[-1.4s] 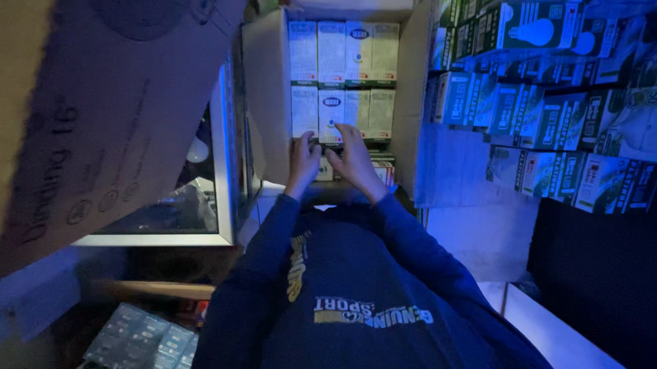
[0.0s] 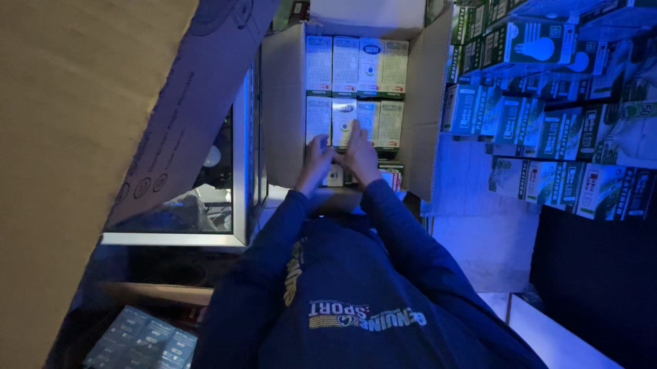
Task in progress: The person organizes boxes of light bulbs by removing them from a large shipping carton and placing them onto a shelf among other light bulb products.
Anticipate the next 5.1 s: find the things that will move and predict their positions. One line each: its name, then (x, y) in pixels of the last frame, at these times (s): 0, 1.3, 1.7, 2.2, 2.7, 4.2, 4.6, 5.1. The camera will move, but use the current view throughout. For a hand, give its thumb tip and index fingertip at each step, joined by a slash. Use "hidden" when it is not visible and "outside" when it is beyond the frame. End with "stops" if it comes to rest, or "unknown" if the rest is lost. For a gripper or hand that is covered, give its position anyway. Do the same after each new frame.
green and white LED bulb box: (344, 122) (394, 123) (475, 62) (517, 48) (520, 44) (501, 50) (507, 47) (511, 47)
green LED bulb box with bulb picture: (534, 44) (534, 44) (534, 44) (534, 44) (534, 44) (554, 67) stops
left hand: (333, 144)/(327, 131) (366, 151)/(352, 102) (449, 92)/(435, 47) (482, 77)/(483, 24) (488, 73)/(482, 22) (470, 80)/(461, 34) (475, 74)/(471, 27) (477, 72)/(478, 20)
right hand: (331, 152)/(357, 121) (429, 166)/(450, 128) (478, 154)/(492, 132) (515, 138)/(536, 116) (555, 82)/(542, 74) (552, 64)/(538, 64) (547, 68)/(550, 68) (544, 72)/(565, 78)

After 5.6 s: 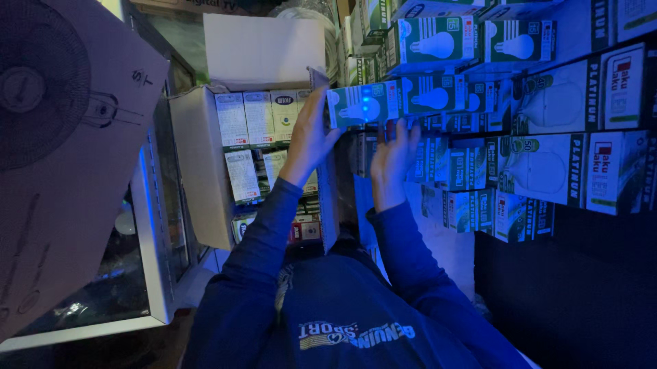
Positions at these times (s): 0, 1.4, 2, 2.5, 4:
green and white LED bulb box: (364, 105) (425, 93) (417, 91) stops
green LED bulb box with bulb picture: (433, 93) (486, 88) stops
left hand: (342, 130)/(325, 87) (399, 127)/(386, 95) (399, 130)/(388, 89) (271, 210)/(263, 193) (268, 230)/(256, 209)
right hand: (400, 123)/(415, 113) (404, 135)/(429, 115) (401, 134)/(425, 110) (322, 207)/(322, 180) (276, 228)/(277, 208)

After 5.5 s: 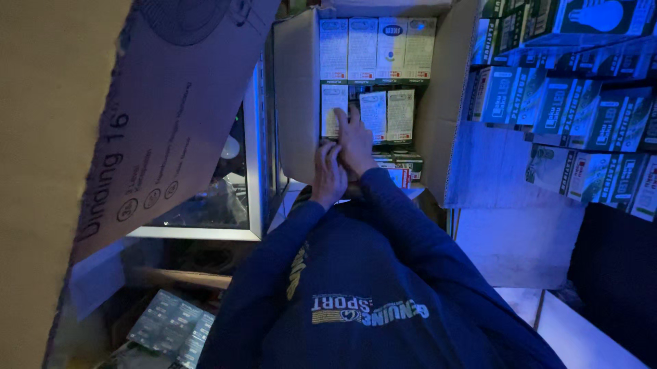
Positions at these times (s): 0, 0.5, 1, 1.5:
green and white LED bulb box: (334, 109) (353, 113) (380, 139) (374, 151)
left hand: (341, 165)/(337, 146) (353, 168)/(329, 136) (339, 156)/(330, 125) (349, 165)/(344, 127)
right hand: (337, 135)/(338, 107) (376, 128)/(378, 115) (422, 132)/(406, 130) (414, 152)/(419, 125)

